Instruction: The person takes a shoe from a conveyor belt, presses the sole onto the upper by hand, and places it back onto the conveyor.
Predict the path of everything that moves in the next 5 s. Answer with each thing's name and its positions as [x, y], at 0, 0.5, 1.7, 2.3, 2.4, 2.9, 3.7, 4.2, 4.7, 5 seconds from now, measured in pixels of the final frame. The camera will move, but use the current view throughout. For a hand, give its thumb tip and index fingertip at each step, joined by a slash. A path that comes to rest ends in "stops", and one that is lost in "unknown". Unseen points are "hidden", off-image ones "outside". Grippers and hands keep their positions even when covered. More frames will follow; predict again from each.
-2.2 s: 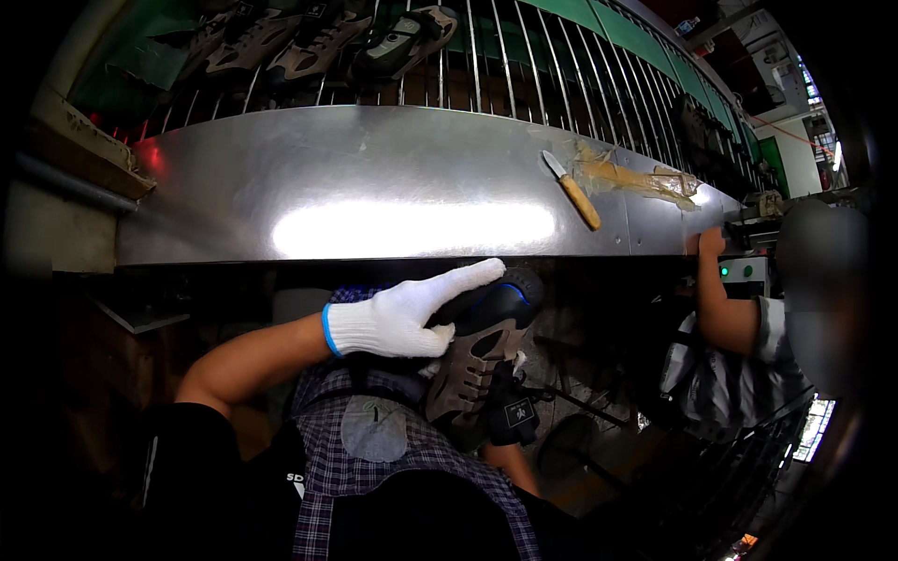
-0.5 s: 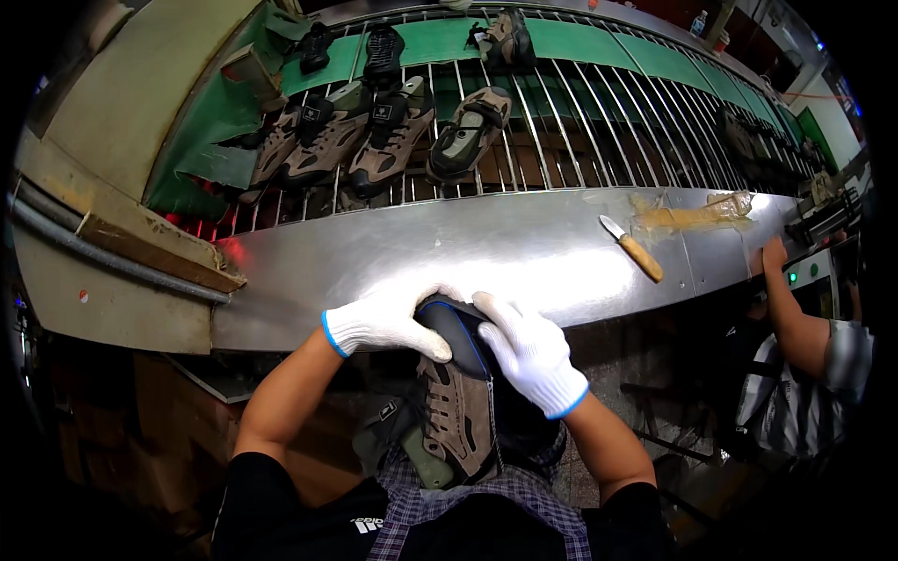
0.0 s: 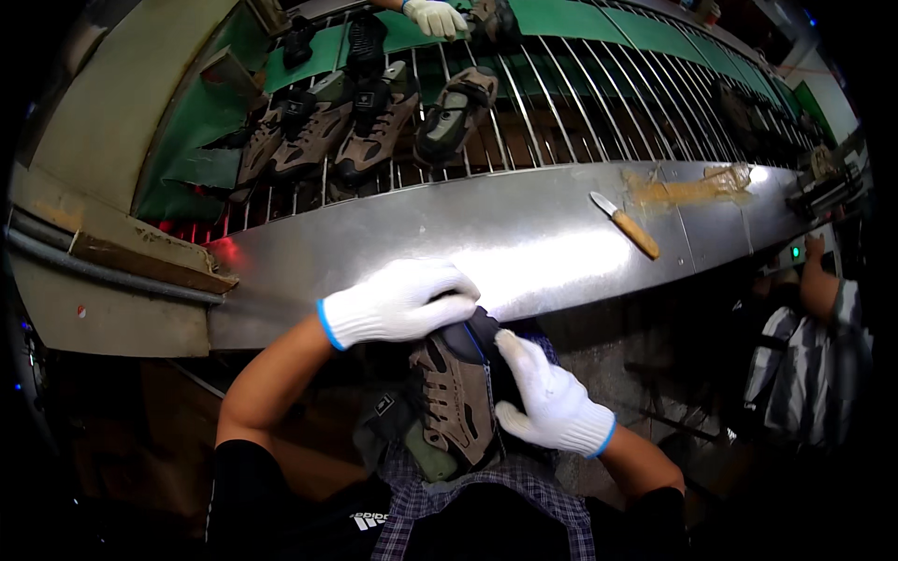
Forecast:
brown hiking shoe with black sole: [449, 393] [447, 396] [432, 433] [482, 380] [491, 394] [469, 400] [480, 393] [484, 392] [495, 388] [499, 395]
left hand: [463, 306]/[468, 294] [465, 279]/[463, 266] [386, 308]/[405, 262] [446, 413]/[439, 330] [473, 432]/[470, 355] [439, 372]/[438, 333] [487, 447]/[461, 420] [490, 443]/[457, 414] [490, 436]/[450, 386] [484, 446]/[450, 360]
right hand: [505, 402]/[506, 333] [484, 344]/[488, 277] [419, 412]/[410, 301] [506, 376]/[514, 338] [533, 366]/[514, 348] [567, 428]/[556, 414] [488, 468]/[511, 406] [500, 472]/[512, 392] [515, 461]/[535, 387] [513, 457]/[532, 390]

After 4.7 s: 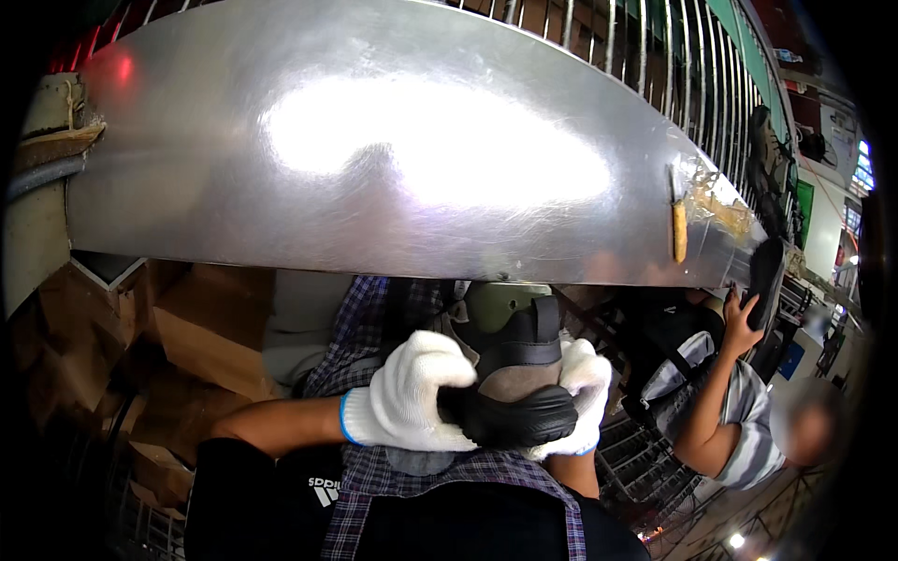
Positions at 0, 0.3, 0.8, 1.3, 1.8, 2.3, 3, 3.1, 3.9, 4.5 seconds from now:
brown hiking shoe with black sole: [514, 372] [513, 377] [501, 385] [475, 329] [685, 293] [663, 197] [557, 239] [573, 258] [542, 217] [511, 168]
wooden-handled knife: [679, 215] [679, 215] [679, 215] [679, 215] [679, 215] [679, 215] [679, 215] [665, 205] [701, 289] [516, 247]
left hand: [491, 421]/[472, 372] [481, 430]/[484, 340] [492, 388]/[469, 338] [451, 407]/[500, 273] [614, 365]/[747, 385] [659, 321]/[751, 294] [562, 355]/[617, 320] [509, 259]/[582, 136] [491, 279]/[514, 122] [447, 247]/[444, 90]
right hand: [522, 464]/[555, 382] [512, 450]/[540, 372] [518, 452]/[487, 346] [473, 350]/[457, 285] [757, 318]/[751, 199] [738, 184]/[714, 131] [660, 217]/[678, 193] [660, 227]/[674, 207] [685, 271]/[686, 258] [490, 264]/[528, 249]

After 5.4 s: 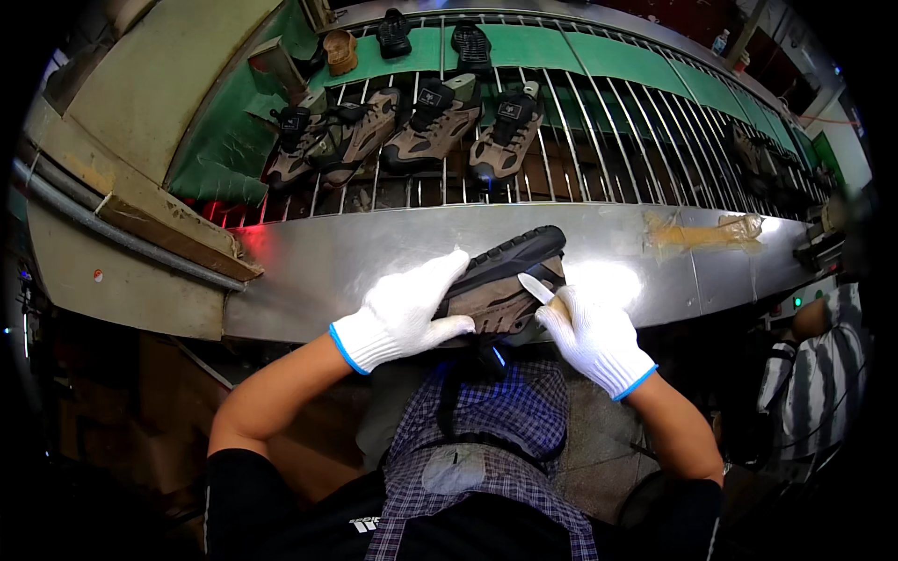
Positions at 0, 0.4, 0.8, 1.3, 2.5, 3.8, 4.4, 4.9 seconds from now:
brown hiking shoe with black sole: [491, 288] [497, 277] [491, 270] [497, 274] [444, 245] [451, 286] [436, 289] [603, 137]
wooden-handled knife: [551, 300] [552, 289] [508, 292] [546, 296] [430, 355] [514, 265] [590, 267] [590, 267]
left hand: [465, 328]/[459, 256] [503, 307]/[486, 240] [492, 296]/[494, 224] [501, 311]/[493, 232] [364, 233]/[359, 209] [400, 303]/[396, 249] [368, 538]/[353, 519] [351, 390]/[367, 372]
right hand: [539, 314]/[561, 300] [537, 306]/[553, 291] [491, 296]/[514, 297] [532, 308]/[549, 303] [434, 346]/[429, 283] [515, 278]/[541, 267] [488, 269]/[465, 208] [663, 180]/[692, 133]

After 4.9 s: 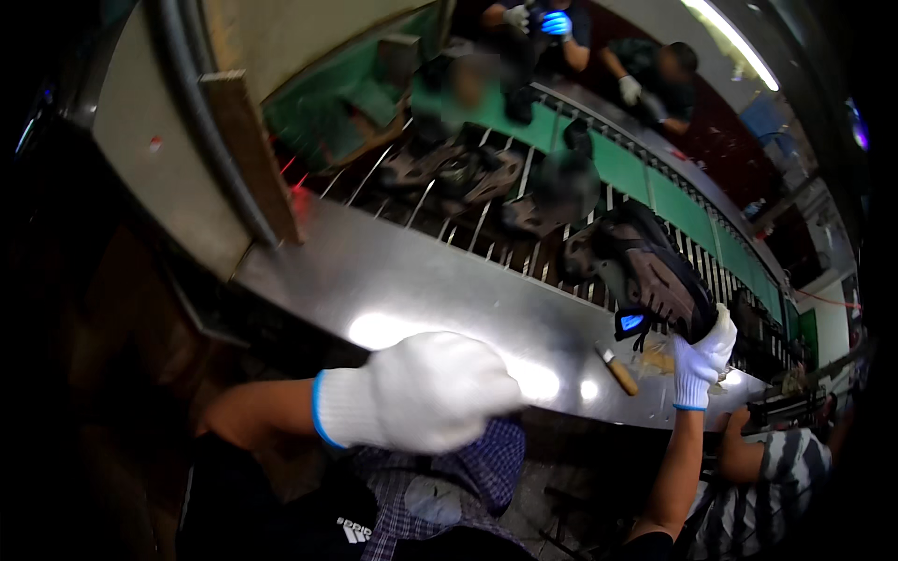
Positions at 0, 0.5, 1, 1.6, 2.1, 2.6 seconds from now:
brown hiking shoe with black sole: [648, 273] [685, 289] stops
left hand: [474, 407]/[510, 395] [369, 255]/[362, 200] [356, 263]/[354, 232] [361, 256]/[357, 231] [360, 253]/[356, 228] [459, 112]/[461, 91]
right hand: [685, 323]/[722, 299] [653, 257]/[696, 228] [480, 308]/[485, 300] [482, 298]/[487, 292] [480, 295]/[486, 289] [448, 282]/[451, 272]

